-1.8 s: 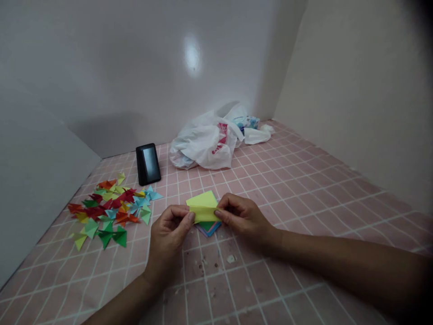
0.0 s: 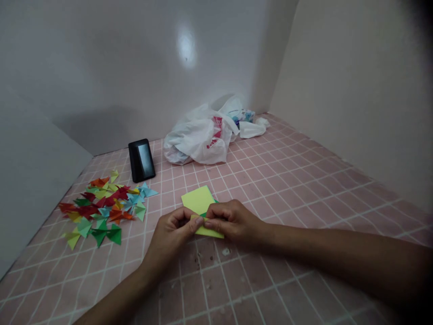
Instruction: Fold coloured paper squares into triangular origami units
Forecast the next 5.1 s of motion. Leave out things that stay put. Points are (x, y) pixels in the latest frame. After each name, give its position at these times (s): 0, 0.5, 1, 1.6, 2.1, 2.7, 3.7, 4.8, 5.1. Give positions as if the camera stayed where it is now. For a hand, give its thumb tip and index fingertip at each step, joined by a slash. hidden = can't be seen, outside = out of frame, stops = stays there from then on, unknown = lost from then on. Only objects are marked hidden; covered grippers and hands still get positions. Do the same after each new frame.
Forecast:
yellow paper square: (207, 230) (202, 219) (206, 232) (202, 214) (201, 228) (203, 214) (200, 218) (201, 223) (200, 225)
left hand: (204, 218)/(199, 226) (210, 220)/(208, 230) (203, 218)/(202, 235) (193, 211)/(194, 220) (200, 215)/(195, 229) (199, 214)/(195, 225) (195, 210)/(193, 222) (203, 216)/(196, 216) (200, 216)/(194, 213)
right hand: (204, 224)/(215, 231) (207, 219)/(213, 229) (202, 225)/(213, 231) (204, 214)/(213, 220) (207, 204)/(222, 216) (206, 212)/(210, 217) (205, 209)/(211, 212) (205, 215)/(206, 210) (208, 213)/(206, 209)

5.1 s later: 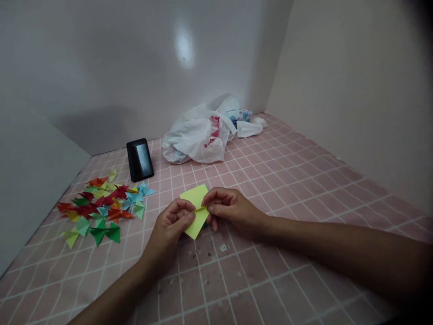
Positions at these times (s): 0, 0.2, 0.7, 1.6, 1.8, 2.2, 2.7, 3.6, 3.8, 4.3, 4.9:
yellow paper square: (198, 222) (196, 222) (196, 226) (195, 221) (196, 221) (196, 223) (197, 226) (199, 226) (199, 227) (198, 211) (203, 223)
left hand: (197, 213)/(192, 210) (195, 212)/(190, 211) (199, 209)/(198, 222) (198, 209)/(191, 219) (198, 210)/(191, 219) (196, 210)/(190, 218) (200, 213)/(193, 222) (200, 214)/(193, 222) (199, 215)/(192, 224) (196, 215)/(196, 220) (200, 218)/(195, 217)
right hand: (206, 210)/(204, 206) (207, 211)/(203, 208) (208, 214)/(205, 213) (205, 207)/(206, 209) (205, 207)/(206, 209) (204, 204)/(206, 210) (202, 210)/(206, 214) (202, 211)/(209, 217) (201, 216)/(209, 220) (201, 211)/(209, 223) (206, 218)/(205, 214)

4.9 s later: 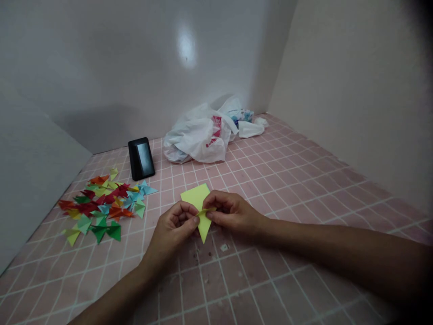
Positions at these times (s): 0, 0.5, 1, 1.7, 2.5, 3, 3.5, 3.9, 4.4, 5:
left hand: (201, 217)/(196, 216) (198, 212)/(196, 216) (198, 212)/(192, 210) (202, 214)/(201, 208) (202, 212)/(202, 220) (203, 212)/(200, 221) (206, 215)/(203, 223) (203, 212)/(200, 222) (200, 210)/(195, 222) (208, 218)/(204, 228)
right hand: (207, 218)/(206, 214) (212, 218)/(207, 215) (210, 217)/(205, 212) (204, 210)/(215, 220) (202, 210)/(214, 222) (200, 217)/(213, 224) (203, 208)/(214, 217) (202, 212)/(212, 220) (202, 215)/(211, 223) (204, 205)/(212, 218)

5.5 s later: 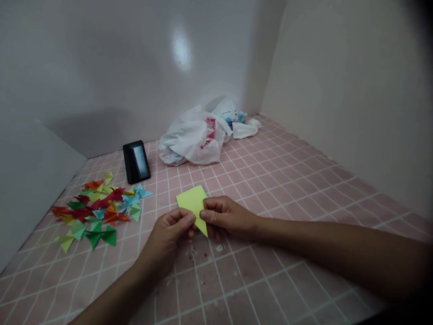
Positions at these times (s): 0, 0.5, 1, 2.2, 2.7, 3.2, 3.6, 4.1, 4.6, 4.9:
yellow paper square: (200, 221) (202, 218) (203, 226) (197, 215) (196, 216) (198, 214) (203, 213) (198, 219) (202, 224) (203, 221)
left hand: (199, 215)/(195, 224) (190, 209)/(193, 218) (202, 221)/(195, 230) (196, 213)/(197, 216) (197, 213)/(198, 217) (194, 212)/(194, 215) (200, 218)/(192, 207) (199, 226)/(197, 214) (197, 230)/(195, 230) (197, 225)/(195, 213)
right hand: (197, 214)/(205, 224) (197, 214)/(205, 220) (196, 219)/(205, 223) (198, 214)/(200, 221) (198, 221)/(202, 220) (199, 218)/(203, 217) (207, 216)/(209, 219) (206, 220)/(210, 229) (213, 223)/(205, 226) (214, 221)/(206, 227)

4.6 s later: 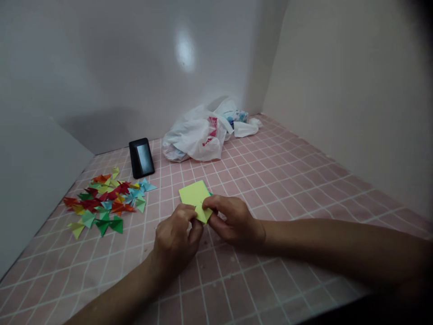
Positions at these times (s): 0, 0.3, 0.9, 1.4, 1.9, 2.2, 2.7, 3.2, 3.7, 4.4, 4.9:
yellow paper square: (202, 212) (203, 210) (207, 216) (209, 220) (209, 222) (208, 221) (208, 221) (206, 220) (199, 206) (200, 207) (197, 202)
left hand: (198, 219)/(196, 218) (197, 213)/(196, 203) (200, 212)/(202, 210) (201, 213)/(205, 215) (201, 213)/(204, 215) (199, 212)/(201, 215) (196, 212)/(198, 214) (195, 210)/(198, 213) (190, 204)/(190, 210) (197, 206)/(198, 212) (198, 207)/(198, 207)
right hand: (212, 212)/(204, 213) (213, 209)/(206, 213) (209, 214)/(203, 216) (207, 215)/(203, 217) (209, 214)/(206, 220) (207, 217)/(203, 218) (207, 213)/(206, 219) (207, 210)/(205, 216) (202, 201)/(205, 200) (203, 207)/(203, 197) (201, 207)/(204, 206)

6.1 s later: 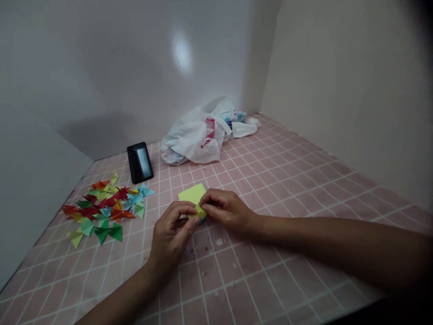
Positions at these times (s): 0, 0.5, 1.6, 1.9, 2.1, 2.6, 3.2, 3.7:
yellow paper square: (200, 212) (202, 233) (197, 215) (192, 213) (195, 215) (198, 214) (200, 219) (199, 220)
left hand: (195, 215)/(197, 216) (199, 216)/(198, 215) (192, 211)/(189, 211) (186, 210)/(184, 211) (190, 212)/(187, 212) (194, 215)/(195, 217) (195, 217)/(193, 222) (197, 216)/(192, 208)
right hand: (203, 207)/(202, 212) (204, 214)/(204, 219) (205, 202)/(204, 200) (200, 218)/(195, 209) (200, 212)/(201, 216) (203, 209)/(207, 214) (205, 214)/(208, 219) (206, 214)/(210, 219)

